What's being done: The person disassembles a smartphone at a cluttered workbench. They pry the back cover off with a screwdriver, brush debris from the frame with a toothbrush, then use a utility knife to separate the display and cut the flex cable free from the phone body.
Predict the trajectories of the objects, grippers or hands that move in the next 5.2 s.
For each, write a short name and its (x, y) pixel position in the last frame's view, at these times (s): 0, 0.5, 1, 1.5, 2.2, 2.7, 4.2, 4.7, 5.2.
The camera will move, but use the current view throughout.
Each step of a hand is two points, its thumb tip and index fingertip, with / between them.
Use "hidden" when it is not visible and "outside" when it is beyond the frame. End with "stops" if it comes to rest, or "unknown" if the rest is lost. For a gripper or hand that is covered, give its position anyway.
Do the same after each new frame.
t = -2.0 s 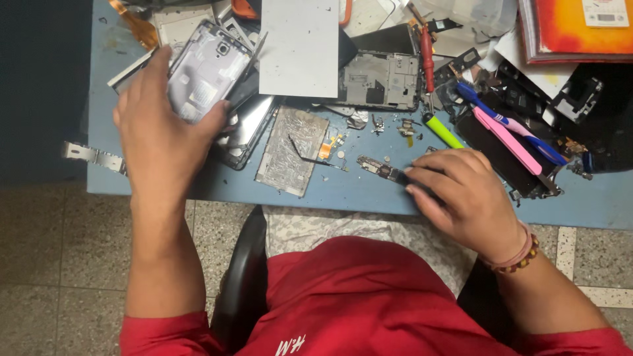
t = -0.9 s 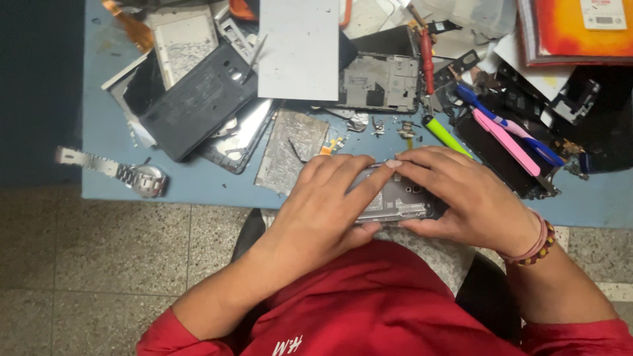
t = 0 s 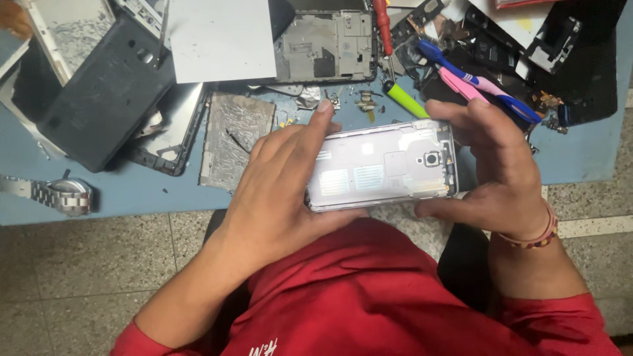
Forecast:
silver smartphone body: (379, 165) (372, 154) (285, 143) (325, 183) (352, 162) (353, 154) stops
green-handled screwdriver: (408, 103) (408, 103) (408, 103) (408, 103) (408, 103) (408, 103) (502, 83) (466, 108) (465, 108)
small phone circuit board: hidden hidden (379, 152) (360, 118) (367, 113) stops
left hand: (359, 219)/(323, 104) (350, 205)/(324, 104) (277, 195)/(210, 107) (312, 226)/(303, 166) (334, 205)/(334, 156) (334, 202)/(334, 154) (369, 203)/(383, 167) (369, 192)/(386, 159) (371, 191)/(386, 159)
right hand: (419, 212)/(470, 104) (442, 151)/(456, 97) (378, 171)/(388, 140) (373, 133)/(378, 114) (480, 81)/(490, 69) (398, 36)/(402, 18) (488, 94)/(516, 52) (457, 115)/(493, 85) (453, 117)/(492, 84)

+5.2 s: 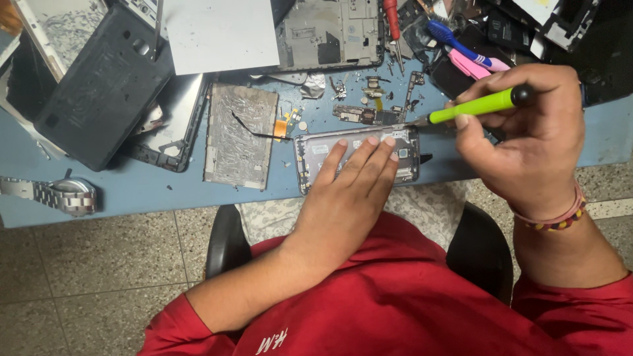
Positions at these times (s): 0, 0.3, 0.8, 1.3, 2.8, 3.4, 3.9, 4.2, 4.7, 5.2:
green-handled screwdriver: (473, 106) (472, 108) (471, 121) (424, 151) (365, 181) (366, 186) (376, 193) (381, 194) hidden hidden
thin metal screwdriver bit: hidden hidden (381, 115) (348, 131) (409, 265) (410, 226) (410, 186) (415, 184) (411, 195) (418, 186)
left hand: (377, 192)/(391, 158) (377, 193)/(391, 156) (386, 188)/(392, 159) (372, 163)/(380, 125) (369, 190)/(366, 185) (371, 198)/(368, 186) (381, 209)/(376, 192) (385, 212)/(377, 195) (392, 217)/(376, 206) (396, 215)/(385, 199)
right hand: (461, 113)/(502, 78) (454, 110)/(499, 82) (473, 125)/(513, 104) (431, 162)/(444, 148) (442, 230)/(427, 230) (439, 220)/(420, 201) (447, 192)/(441, 176) (456, 194)/(452, 177) (449, 207)/(437, 187) (446, 198)/(437, 181)

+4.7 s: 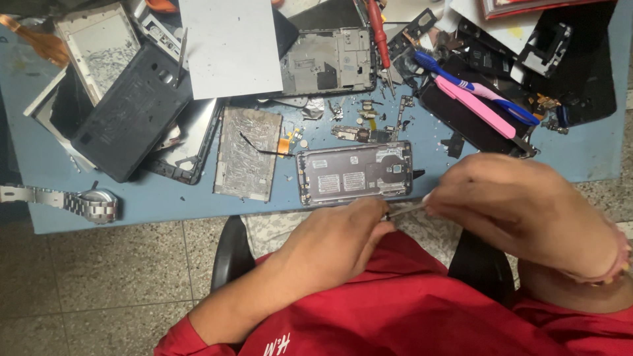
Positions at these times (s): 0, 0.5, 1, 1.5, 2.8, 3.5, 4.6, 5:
green-handled screwdriver: hidden hidden hidden (395, 213) (400, 205) (486, 143) (456, 145) (447, 144)
thin metal screwdriver bit: (408, 210) (414, 202) (404, 212) (405, 209) (357, 164) (411, 142) hidden hidden
left hand: (390, 232)/(375, 221) (394, 229)/(384, 214) (395, 232)/(379, 221) (396, 228)/(388, 215) (362, 175)/(381, 166) (393, 213)/(399, 183) (384, 217)/(380, 210) (389, 217)/(382, 211)
right hand: (444, 221)/(431, 203) (441, 213)/(432, 196) (430, 215)/(424, 206) (423, 218)/(413, 202) (401, 240)/(407, 225) (492, 146)/(510, 121) (457, 150)/(473, 117) (443, 150)/(457, 115)

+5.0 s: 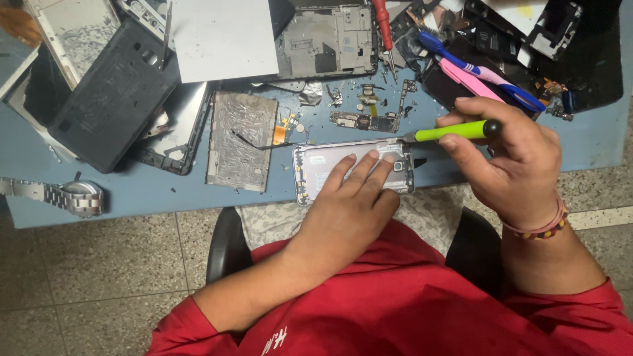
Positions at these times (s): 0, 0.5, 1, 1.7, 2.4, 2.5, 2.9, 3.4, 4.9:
green-handled screwdriver: (450, 132) (451, 123) (439, 134) (434, 132) (421, 137) (433, 132) (437, 134) (434, 134) (431, 131)
right hand: (446, 138)/(462, 101) (439, 127)/(465, 97) (437, 155)/(430, 132) (448, 150)/(442, 116) (443, 149)/(418, 126) (431, 161)/(425, 107) (445, 151)/(442, 121) (437, 159)/(435, 118) (444, 146)/(452, 127)

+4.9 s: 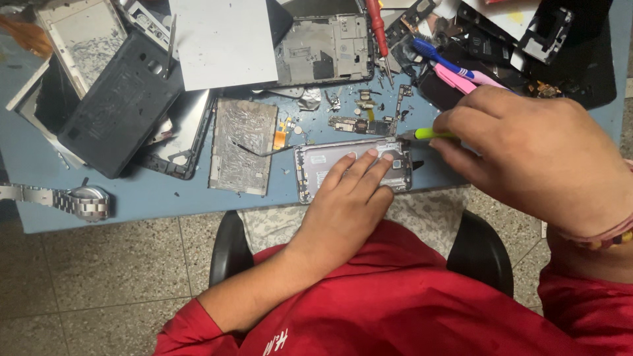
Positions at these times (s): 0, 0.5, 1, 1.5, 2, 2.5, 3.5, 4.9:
green-handled screwdriver: (428, 133) (414, 151) (417, 148) (423, 137) (419, 134) (410, 135) (412, 134) (406, 138)
left hand: (382, 202)/(377, 199) (371, 182)/(366, 168) (363, 177)/(364, 163) (378, 192)/(369, 168) (376, 202)/(369, 165) stops
right hand: (441, 148)/(448, 129) (424, 170)/(429, 148) (428, 170)/(435, 149) (431, 151)/(442, 135) (427, 146)/(437, 130) (418, 145)/(445, 133) (416, 149)/(437, 125) (433, 155)/(422, 133)

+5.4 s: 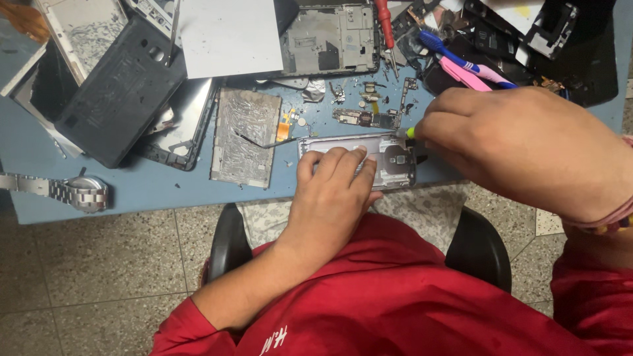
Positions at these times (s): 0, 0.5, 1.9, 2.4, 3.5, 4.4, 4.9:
silver smartphone body: (357, 163) (357, 163) (357, 163) (357, 163) (357, 163) (327, 163) (240, 147)
green-handled screwdriver: (411, 133) (394, 165) (400, 133) (397, 133) (391, 148) (455, 133) (457, 112)
thin metal screwdriver bit: hidden hidden (351, 127) (347, 128) (341, 144) hidden hidden
left hand: (379, 198)/(373, 160) (374, 185)/(368, 160) (362, 200)/(348, 155) (362, 199)/(347, 157) (363, 200)/(346, 158) (335, 205)/(305, 161) (269, 180)/(215, 151)
right hand: (444, 151)/(430, 132) (426, 182)/(411, 166) (397, 143)/(394, 127) (393, 146)/(395, 127) (392, 157)/(387, 142) (436, 141)/(438, 125) (466, 127)/(454, 106)

